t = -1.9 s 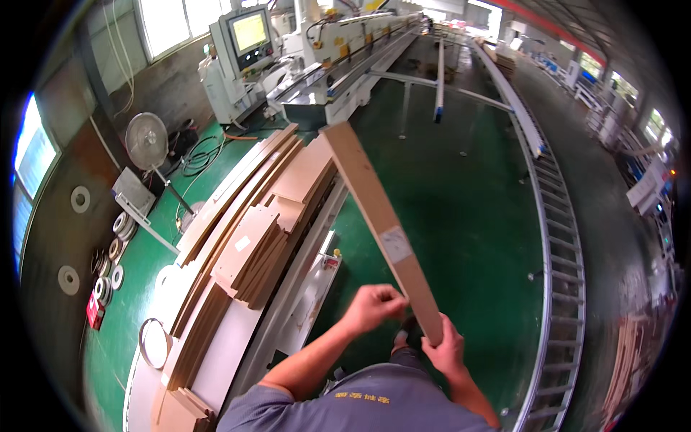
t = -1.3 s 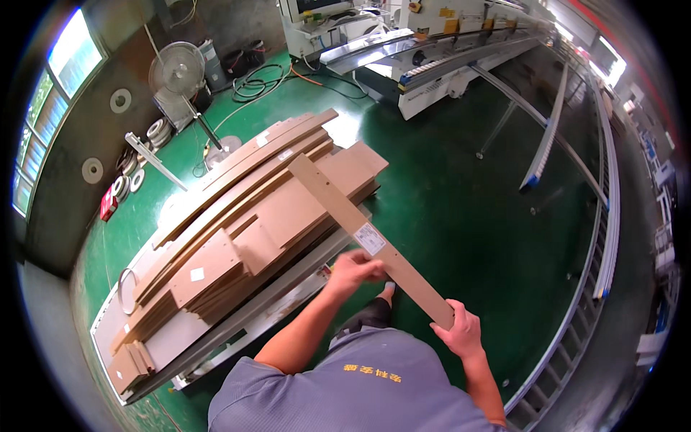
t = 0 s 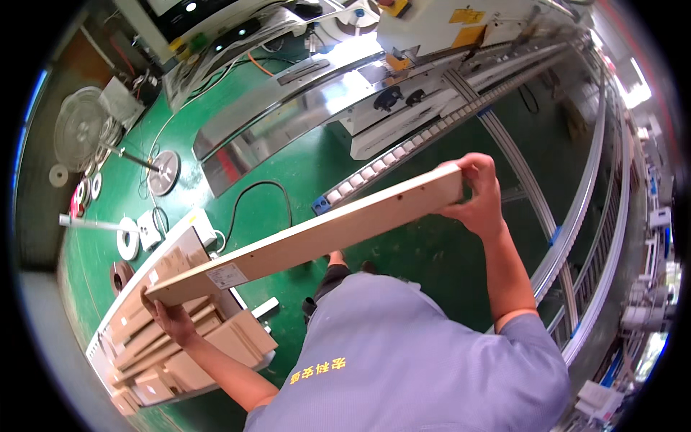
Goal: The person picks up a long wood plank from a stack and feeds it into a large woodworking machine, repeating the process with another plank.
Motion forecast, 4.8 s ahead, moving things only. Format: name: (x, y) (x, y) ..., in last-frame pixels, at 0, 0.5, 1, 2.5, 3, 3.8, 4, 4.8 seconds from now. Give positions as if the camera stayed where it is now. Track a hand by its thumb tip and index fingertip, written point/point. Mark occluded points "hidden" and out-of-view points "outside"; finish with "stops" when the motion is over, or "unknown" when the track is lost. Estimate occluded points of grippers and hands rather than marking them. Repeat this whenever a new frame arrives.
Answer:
long wood plank with white label: (308, 242) (263, 154) (317, 102) hidden hidden hidden hidden hidden
extra-long wood plank with blue end tag: (151, 319) (151, 319) (151, 319) (158, 298) (141, 305) (124, 267) (127, 261) (252, 143)
left hand: (156, 303)/(144, 287) (179, 214)/(176, 213) (248, 156)/(241, 150) (223, 263)/(228, 264) (189, 271)/(201, 257) (100, 351)/(93, 333) (95, 346)/(89, 329) (148, 243)/(148, 243)
right hand: (432, 208)/(459, 163) (346, 114)/(353, 111) (317, 104)/(348, 100) (267, 169)/(259, 156) (232, 244)/(207, 229) (337, 93)/(328, 87) (343, 96)/(338, 86) (292, 120)/(317, 107)

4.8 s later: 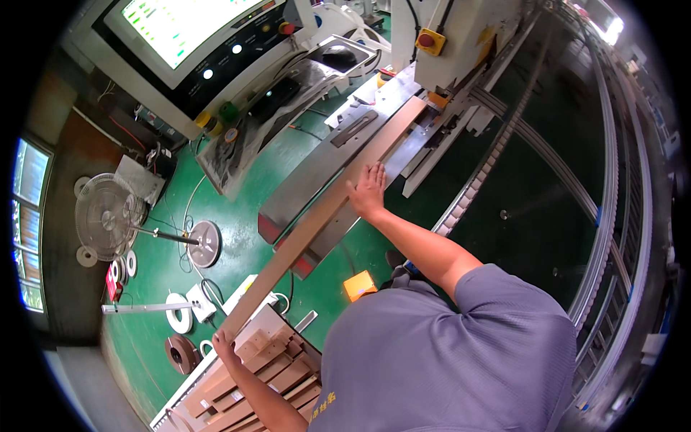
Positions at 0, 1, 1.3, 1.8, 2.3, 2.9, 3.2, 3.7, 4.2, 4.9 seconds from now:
extra-long wood plank with blue end tag: (318, 216) (322, 198) (323, 195) (320, 191) (340, 178) (367, 146) (383, 129) (381, 129) hidden hidden
narrow drilled wood plank with middle label: hidden hidden hidden hidden (241, 370) (240, 369) (240, 372) (256, 347) (301, 276) (338, 195)
left hand: (220, 330)/(218, 330) (225, 325)/(217, 328) (226, 325)/(221, 326) (264, 291)/(250, 289) (311, 298)/(295, 290) (294, 353)/(277, 345) (291, 349)/(279, 337) (311, 297)/(292, 285) (288, 317)/(271, 313) (272, 290)/(265, 285)
right hand: (349, 182)/(369, 163) (345, 176)/(369, 156) (346, 175)/(368, 154) (346, 177)/(367, 153) (353, 170)/(372, 148) (356, 173)/(375, 148) (364, 163)/(382, 141) (319, 245)/(309, 235) (345, 193)/(341, 191) (395, 159)/(410, 147)

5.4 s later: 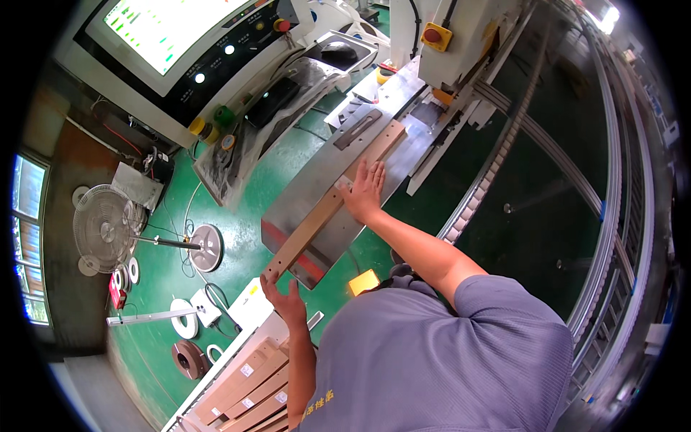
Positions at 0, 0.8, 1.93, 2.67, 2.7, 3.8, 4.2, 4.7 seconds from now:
narrow drilled wood plank with middle label: (338, 194) (361, 168) (392, 137) (397, 116) (397, 116) hidden hidden hidden
long wood plank with label near end: (234, 383) (234, 383) (234, 383) (236, 384) (236, 383) (288, 299) (323, 218) (336, 198)
left hand: (291, 282)/(276, 273) (316, 264)/(315, 258) (311, 302)/(308, 291) (267, 363)/(257, 353) (267, 364)/(257, 353) (284, 345)/(268, 333) (289, 283)/(270, 268) (269, 304)/(253, 297)
right hand: (342, 183)/(368, 158) (342, 187)/(363, 161) (389, 130)/(405, 114) (364, 171)/(369, 148) (356, 184)/(358, 161) (368, 182)/(365, 191) (371, 175)/(395, 149) (361, 161)/(382, 142)

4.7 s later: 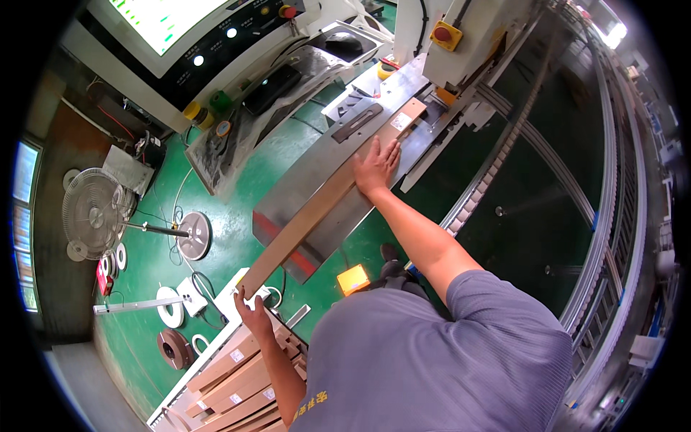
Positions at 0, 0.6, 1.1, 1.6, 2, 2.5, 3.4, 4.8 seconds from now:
long wood plank with label near end: (333, 192) (337, 186) (343, 176) (352, 165) (360, 159) (384, 134) (412, 105) hidden
drilled wood plank with label near end: (223, 366) (223, 366) (223, 366) (223, 366) (223, 366) (221, 368) (256, 317) (345, 181)
left hand: (258, 297)/(241, 289) (248, 308)/(247, 302) (261, 298)/(261, 292) (281, 281)/(281, 272) (328, 247)/(324, 231) (254, 342)/(244, 332) (278, 319)/(262, 299) (288, 281)/(278, 267)
right hand: (358, 155)/(381, 137) (361, 157)/(383, 138) (360, 158)/(379, 138) (377, 140)/(401, 122) (363, 154)/(387, 133) (368, 149)/(389, 127) (306, 264)/(300, 250) (352, 162)/(376, 143)

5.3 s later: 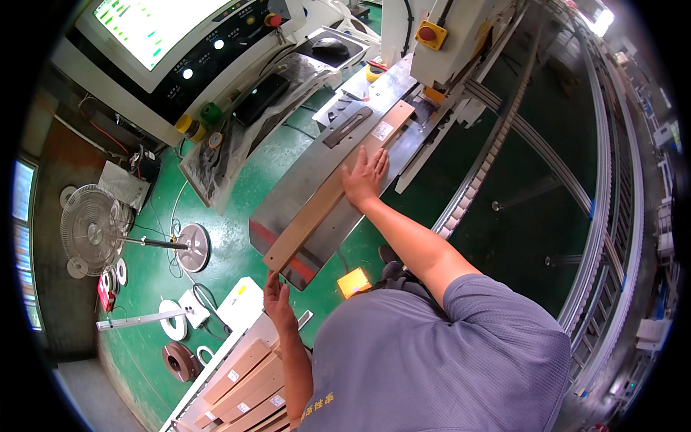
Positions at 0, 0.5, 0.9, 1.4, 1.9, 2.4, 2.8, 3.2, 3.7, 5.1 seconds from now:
drilled wood plank with label near end: (338, 184) (339, 183) (349, 173) (364, 154) (390, 125) (399, 112) hidden hidden hidden hidden
drilled wood plank with middle label: (235, 373) (235, 373) (235, 373) (235, 373) (235, 373) (233, 375) (241, 365) (272, 317) (326, 214) (343, 180)
left hand: (285, 287)/(275, 273) (289, 289)/(281, 273) (299, 278)/(293, 262) (333, 241)/(326, 224) (285, 314)/(280, 307) (271, 344)/(265, 333) (295, 321)/(271, 298) (282, 327)/(262, 312) (284, 301)/(264, 285) (318, 285)/(301, 264)
right hand: (345, 166)/(367, 147) (323, 210)/(340, 182) (331, 195)/(349, 168) (361, 154)/(379, 133) (396, 110)/(412, 95) (356, 177)/(358, 156) (300, 301)/(292, 293) (316, 251)/(306, 241) (403, 132)/(410, 119) (336, 192)/(356, 164)

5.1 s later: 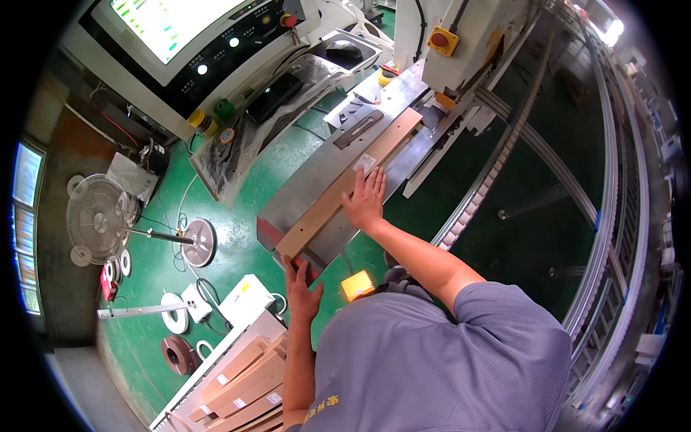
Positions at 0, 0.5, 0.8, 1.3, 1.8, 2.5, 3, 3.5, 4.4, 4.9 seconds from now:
drilled wood plank with middle label: (352, 181) (362, 169) (373, 156) (384, 144) (408, 119) hidden hidden hidden hidden hidden
short drilled wood plank with label: (234, 367) (234, 367) (234, 367) (234, 367) (234, 367) (246, 354) (285, 298) (348, 191) (369, 163) (368, 163)
left hand: (322, 284)/(306, 264) (330, 273)/(319, 252) (347, 256)/(337, 234) (360, 256)/(361, 244) (265, 354)/(256, 347) (286, 327)/(273, 307) (286, 323)/(266, 307) (314, 276)/(292, 256) (325, 286)/(301, 257) unknown
right hand: (344, 193)/(365, 166) (336, 205)/(355, 175) (354, 183)/(374, 155) (388, 136)/(404, 116) (400, 118)/(419, 101) (310, 289)/(295, 275) (323, 244)/(316, 230) (420, 150)/(429, 137) (361, 174)/(390, 155) (332, 220)/(358, 179)

